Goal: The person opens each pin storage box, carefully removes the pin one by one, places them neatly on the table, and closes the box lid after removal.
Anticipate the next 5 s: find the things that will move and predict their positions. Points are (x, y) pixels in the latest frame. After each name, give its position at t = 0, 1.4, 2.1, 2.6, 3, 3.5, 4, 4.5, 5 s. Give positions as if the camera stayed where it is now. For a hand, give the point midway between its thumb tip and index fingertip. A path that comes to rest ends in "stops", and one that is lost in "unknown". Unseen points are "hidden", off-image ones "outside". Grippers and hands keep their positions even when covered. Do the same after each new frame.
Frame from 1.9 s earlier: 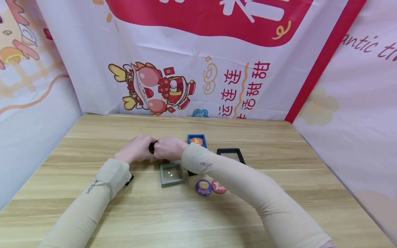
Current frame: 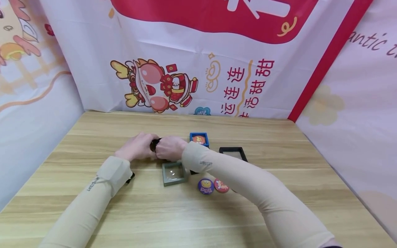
small black pin box: (156, 145) (163, 146) (165, 143) stops
left hand: (156, 150) (157, 149) (158, 144) stops
right hand: (162, 152) (161, 145) (162, 132) (161, 129) (162, 129) (163, 130) (167, 134) (166, 145) (164, 148)

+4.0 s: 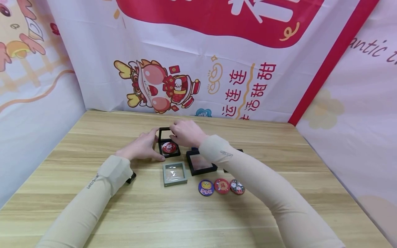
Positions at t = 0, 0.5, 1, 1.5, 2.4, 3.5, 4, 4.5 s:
red and white round pin: (169, 148) (168, 147) (167, 147) (167, 147) (170, 147) (189, 154) (192, 185) (190, 192)
right hand: (169, 135) (167, 146) (165, 149) (165, 149) (167, 149) (184, 155) (186, 186) (185, 194)

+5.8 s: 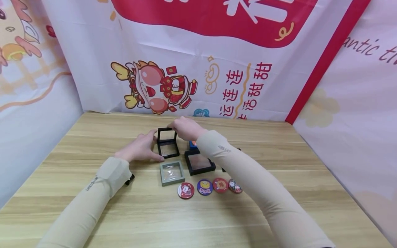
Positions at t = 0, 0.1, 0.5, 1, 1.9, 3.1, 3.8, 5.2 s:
blue box with orange pin: (194, 145) (194, 145) (194, 145) (194, 145) (194, 145) (194, 145) (206, 143) (206, 143)
left hand: (160, 144) (160, 145) (158, 143) (158, 143) (159, 142) (159, 143) (160, 143) (185, 141)
right hand: (168, 131) (168, 131) (168, 136) (168, 149) (167, 152) (168, 153) (190, 139) (194, 144)

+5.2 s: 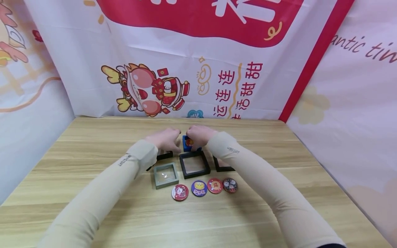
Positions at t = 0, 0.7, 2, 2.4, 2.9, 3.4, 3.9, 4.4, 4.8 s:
blue box with orange pin: (190, 143) (188, 142) (185, 144) stops
right hand: (188, 145) (188, 146) (183, 146) (183, 146) (179, 149) (181, 147) (182, 147) (186, 146) (181, 147)

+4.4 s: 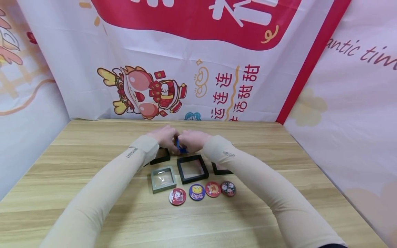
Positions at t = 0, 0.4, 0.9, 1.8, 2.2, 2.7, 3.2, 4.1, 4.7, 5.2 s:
left hand: (177, 148) (176, 148) (176, 147) (177, 146) (180, 145) (180, 140) stops

